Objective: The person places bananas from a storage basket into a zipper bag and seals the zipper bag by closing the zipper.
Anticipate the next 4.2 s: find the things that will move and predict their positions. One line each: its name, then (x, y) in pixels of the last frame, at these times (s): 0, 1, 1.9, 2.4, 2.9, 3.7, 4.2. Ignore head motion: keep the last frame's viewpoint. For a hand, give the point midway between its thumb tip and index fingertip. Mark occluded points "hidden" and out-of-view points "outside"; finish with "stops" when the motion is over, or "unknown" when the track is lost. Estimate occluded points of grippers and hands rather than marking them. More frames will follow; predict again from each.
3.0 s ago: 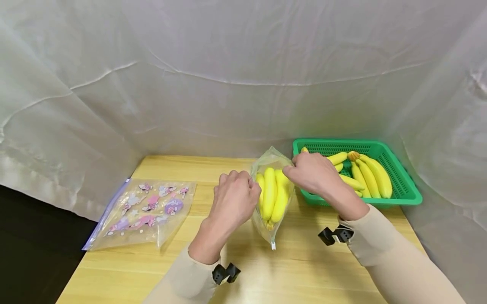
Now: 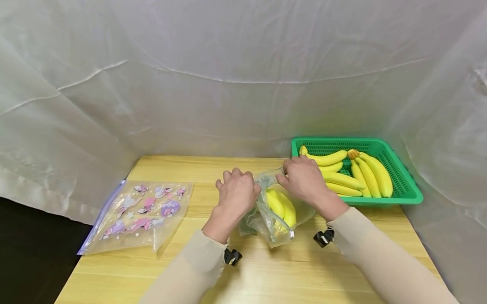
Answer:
clear zipper bag with green print: (274, 209) (274, 213) (272, 212) (274, 194) (267, 201) (267, 209) (269, 209)
small bunch of yellow bananas: (279, 209) (274, 216) (274, 216) (275, 198) (277, 202) (278, 207) (280, 208)
left hand: (254, 187) (257, 187) (252, 183) (255, 175) (240, 182) (243, 188) (244, 192)
right hand: (285, 176) (331, 175) (306, 214) (311, 177) (300, 177) (299, 190) (303, 190)

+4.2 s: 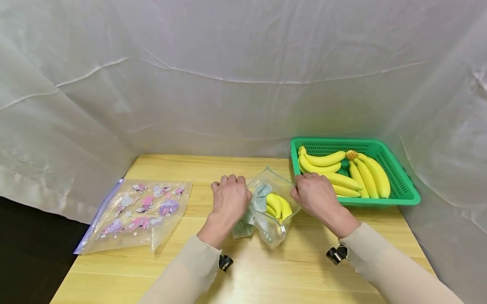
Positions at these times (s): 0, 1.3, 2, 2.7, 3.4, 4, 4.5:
large bunch of yellow bananas: (339, 184) (326, 183) (338, 174) (341, 164) (337, 162) (332, 167) hidden
right hand: (302, 191) (329, 177) (343, 162) (353, 163) (336, 171) (337, 159) unknown

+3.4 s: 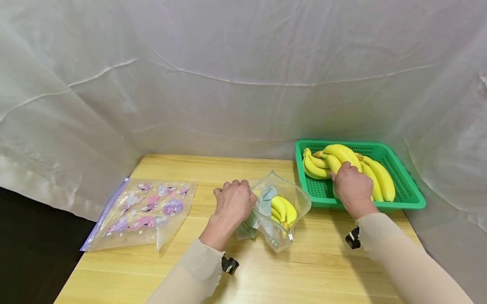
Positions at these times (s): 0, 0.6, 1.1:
right hand: (340, 174) (342, 162) unknown

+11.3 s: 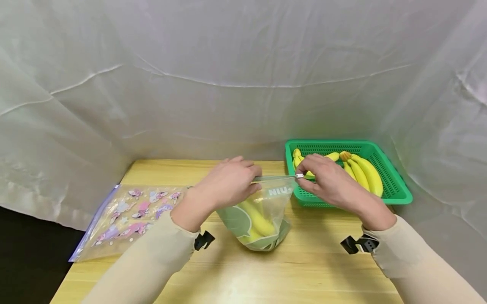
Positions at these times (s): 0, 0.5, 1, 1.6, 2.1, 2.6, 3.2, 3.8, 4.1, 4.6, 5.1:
left hand: (256, 184) (279, 182) (297, 176) (288, 176) (289, 176) (283, 175) (281, 175) (278, 175) (275, 175) (269, 174) (261, 172)

